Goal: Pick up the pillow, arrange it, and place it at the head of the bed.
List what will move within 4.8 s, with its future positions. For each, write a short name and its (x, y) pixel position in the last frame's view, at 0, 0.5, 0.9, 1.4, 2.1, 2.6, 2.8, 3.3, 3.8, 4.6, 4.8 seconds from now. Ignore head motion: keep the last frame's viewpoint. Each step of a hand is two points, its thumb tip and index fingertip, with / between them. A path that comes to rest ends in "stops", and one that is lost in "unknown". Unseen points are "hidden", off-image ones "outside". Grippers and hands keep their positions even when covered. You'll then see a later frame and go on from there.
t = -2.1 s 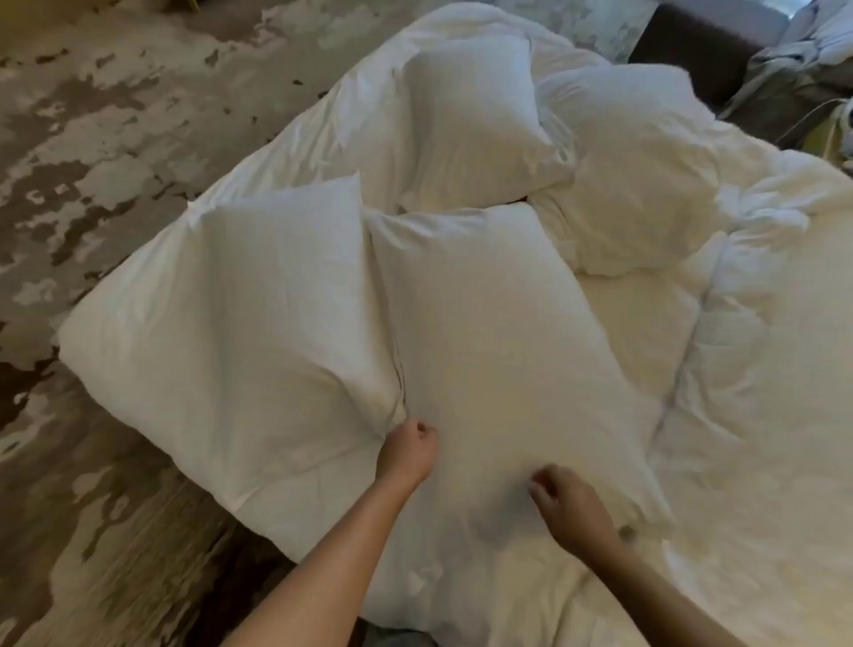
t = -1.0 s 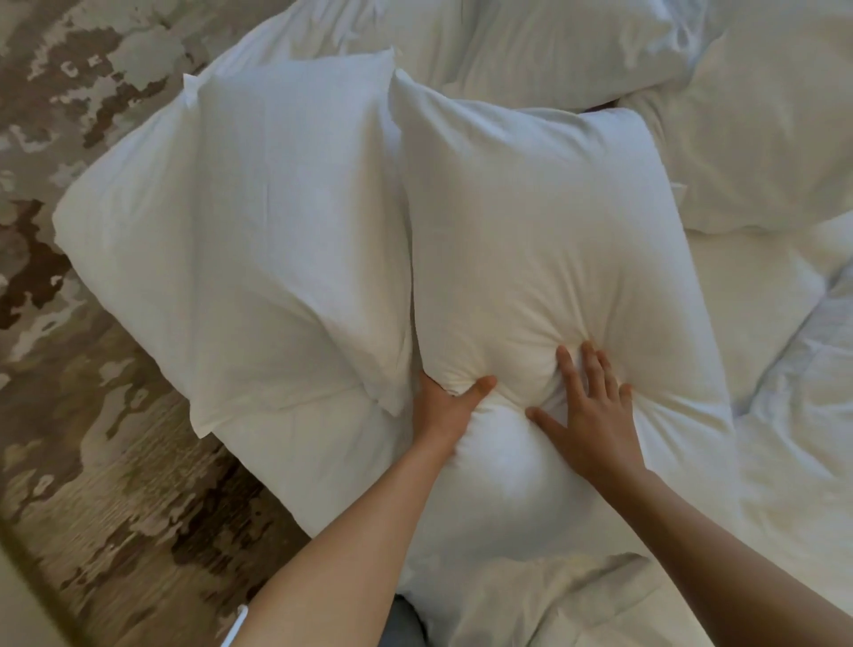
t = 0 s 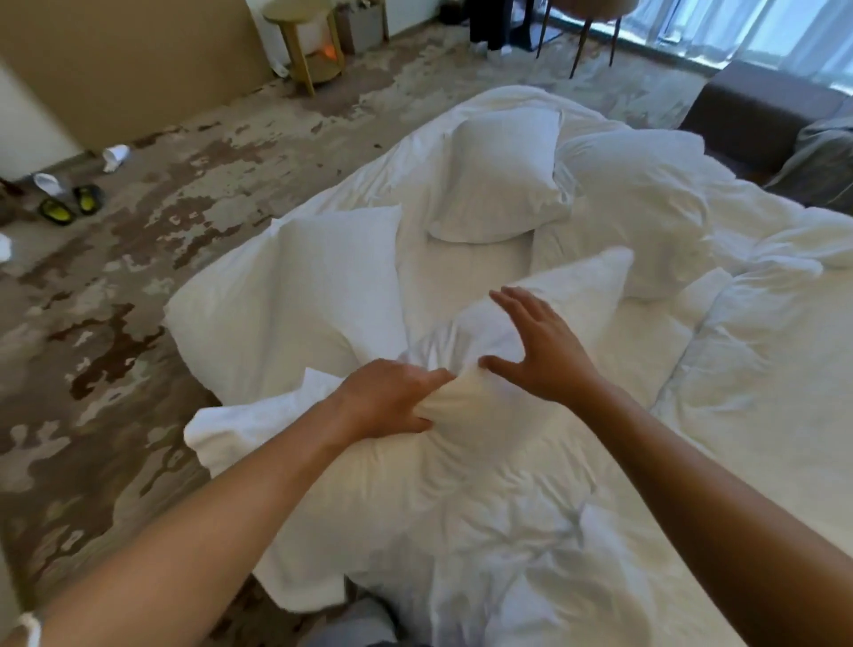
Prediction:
large white pillow: (433, 427) (419, 440) (426, 438) (432, 463) (562, 555) (567, 570) (566, 564) (555, 534) (562, 538) outside outside
left hand: (430, 421)/(448, 378) (387, 445)/(373, 410) (367, 416)/(358, 421) (359, 374)/(350, 381) (522, 417)/(519, 418) (544, 418)/(535, 425) (547, 416)/(537, 421) (534, 411)/(524, 416) (533, 415)/(516, 424) outside/(839, 467) outside
right hand: (480, 356)/(497, 290) (455, 393)/(468, 375) (488, 365)/(499, 372) (507, 364)/(520, 372) (684, 536)/(694, 561) (741, 598)/(745, 614) (754, 597)/(753, 624) (743, 610)/(753, 624) (730, 600)/(733, 630) outside outside

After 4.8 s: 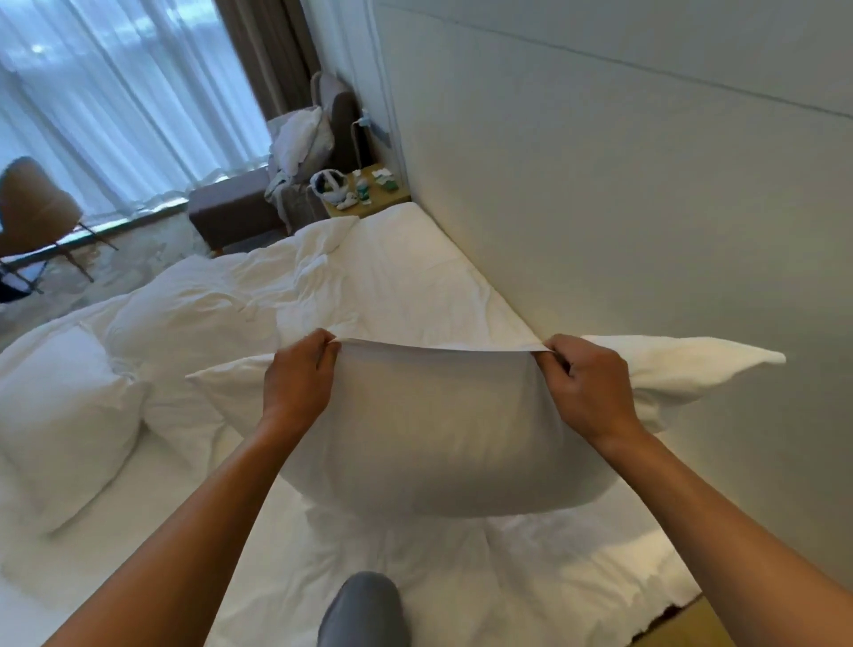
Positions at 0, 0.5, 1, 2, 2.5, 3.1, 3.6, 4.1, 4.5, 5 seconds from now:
large white pillow: (453, 427) (465, 363) (442, 318) (477, 381) (482, 384) (479, 390) (474, 371) (497, 319) (544, 336) (600, 356)
left hand: (332, 340)/(337, 349) (454, 267)/(459, 279) (484, 226)/(488, 237) (484, 314)/(480, 319) (475, 304)/(471, 311) (469, 321)/(477, 319) (472, 296)/(471, 307) (505, 228)/(508, 240) (541, 344)/(535, 312) (572, 391)/(555, 355)
right hand: (541, 349)/(543, 369) (626, 358)/(629, 385) (622, 355)/(621, 386) (589, 430)/(581, 452) (588, 429)/(586, 443) (585, 433)/(583, 448) (582, 419)/(571, 436) (641, 337)/(630, 358) (607, 392)/(642, 371) (631, 424)/(657, 395)

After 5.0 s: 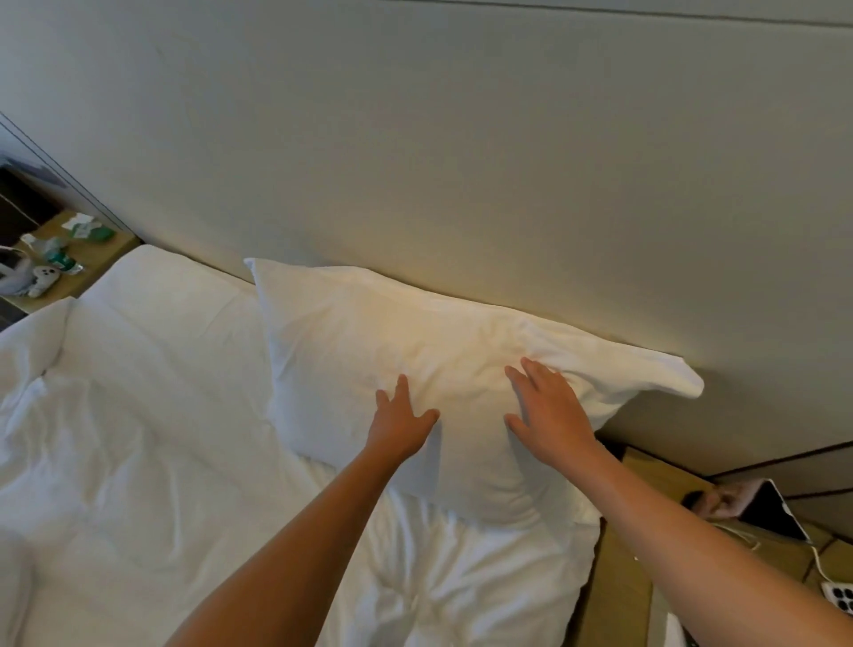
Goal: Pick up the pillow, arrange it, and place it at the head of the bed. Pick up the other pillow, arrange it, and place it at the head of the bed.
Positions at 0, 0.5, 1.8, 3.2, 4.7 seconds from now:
large white pillow: (446, 387) (438, 379) (439, 339) stops
left hand: (436, 410)/(399, 375) (471, 430)/(425, 404) unknown

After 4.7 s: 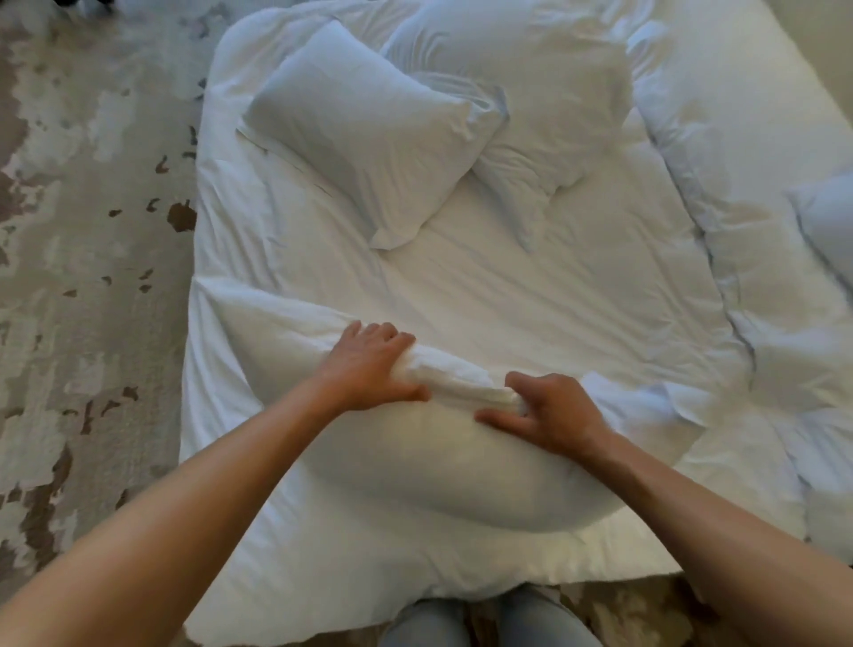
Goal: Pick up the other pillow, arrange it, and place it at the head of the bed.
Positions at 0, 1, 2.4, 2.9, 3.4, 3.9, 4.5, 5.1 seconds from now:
white pillow: (446, 420) (495, 433) (481, 441) (658, 474) outside outside outside outside
left hand: (429, 390)/(411, 338) (447, 375)/(442, 387) (408, 365)/(399, 378) (622, 382)/(607, 394) outside outside outside outside
right hand: (485, 414)/(524, 402) (569, 379)/(582, 384) (636, 416)/(643, 436) outside outside outside outside outside

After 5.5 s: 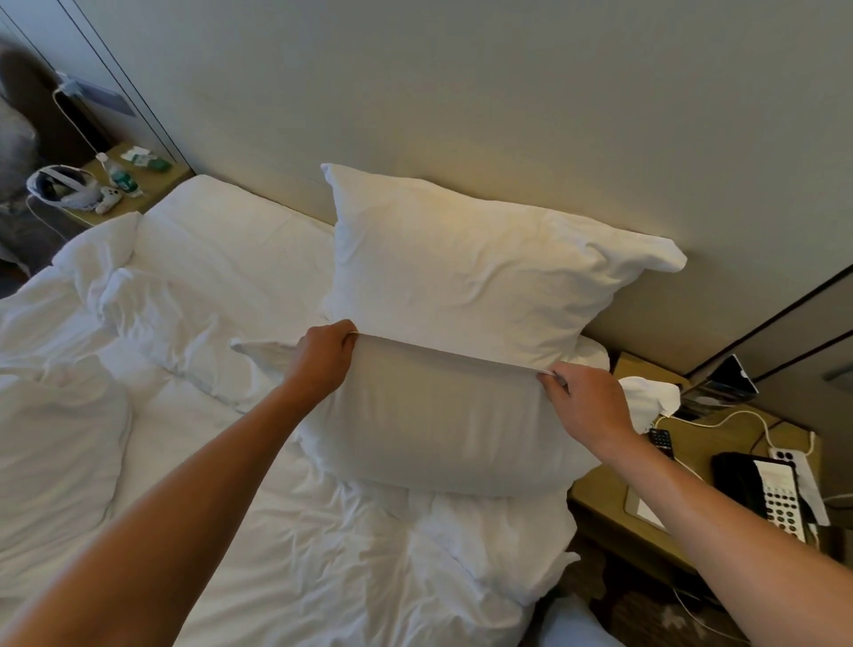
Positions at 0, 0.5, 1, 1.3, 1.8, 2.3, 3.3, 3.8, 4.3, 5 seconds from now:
white pillow: (446, 416) (439, 370) (448, 365) (448, 368) (434, 374) (408, 335) (386, 360) (393, 363) (412, 355) (420, 329)
left hand: (345, 334)/(351, 346) (351, 268)/(357, 279) (403, 366)/(381, 343) (402, 358)/(382, 338) (396, 368)/(377, 347) (368, 321)/(339, 300) (380, 375)/(340, 363) (384, 364)/(331, 355) (426, 379)/(377, 362) (439, 335)/(382, 322)
right hand: (544, 372)/(551, 397) (527, 333)/(525, 352) (480, 329)/(484, 302) (432, 327)/(434, 289) (417, 326)/(429, 332) (388, 273)/(409, 282) (408, 342)/(416, 343) (393, 310)/(406, 312) (411, 329)/(429, 298) (427, 282)/(428, 283)

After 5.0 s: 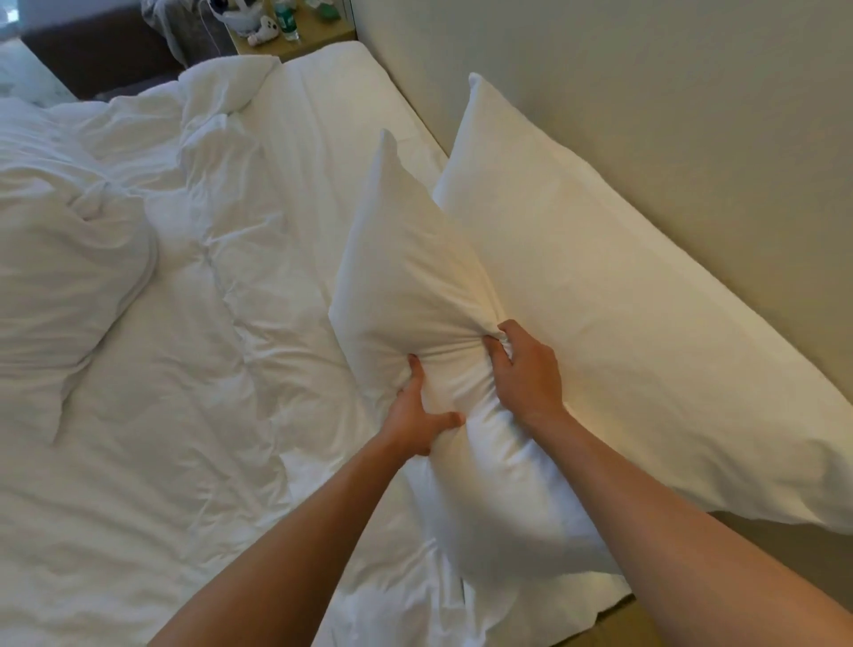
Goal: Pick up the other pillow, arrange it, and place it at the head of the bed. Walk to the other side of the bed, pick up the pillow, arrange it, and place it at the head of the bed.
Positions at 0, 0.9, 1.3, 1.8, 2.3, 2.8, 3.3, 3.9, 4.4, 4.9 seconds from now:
white pillow: (453, 380) (435, 380) (444, 383) (441, 402) (441, 402) hidden hidden hidden hidden hidden
left hand: (465, 415)/(407, 347) (452, 432)/(404, 366) (453, 432)/(402, 374) (370, 512)/(347, 475) outside unknown
right hand: (492, 336)/(494, 336) (487, 377)/(512, 382) (494, 385)/(513, 380) (470, 496)/(478, 434) outside unknown

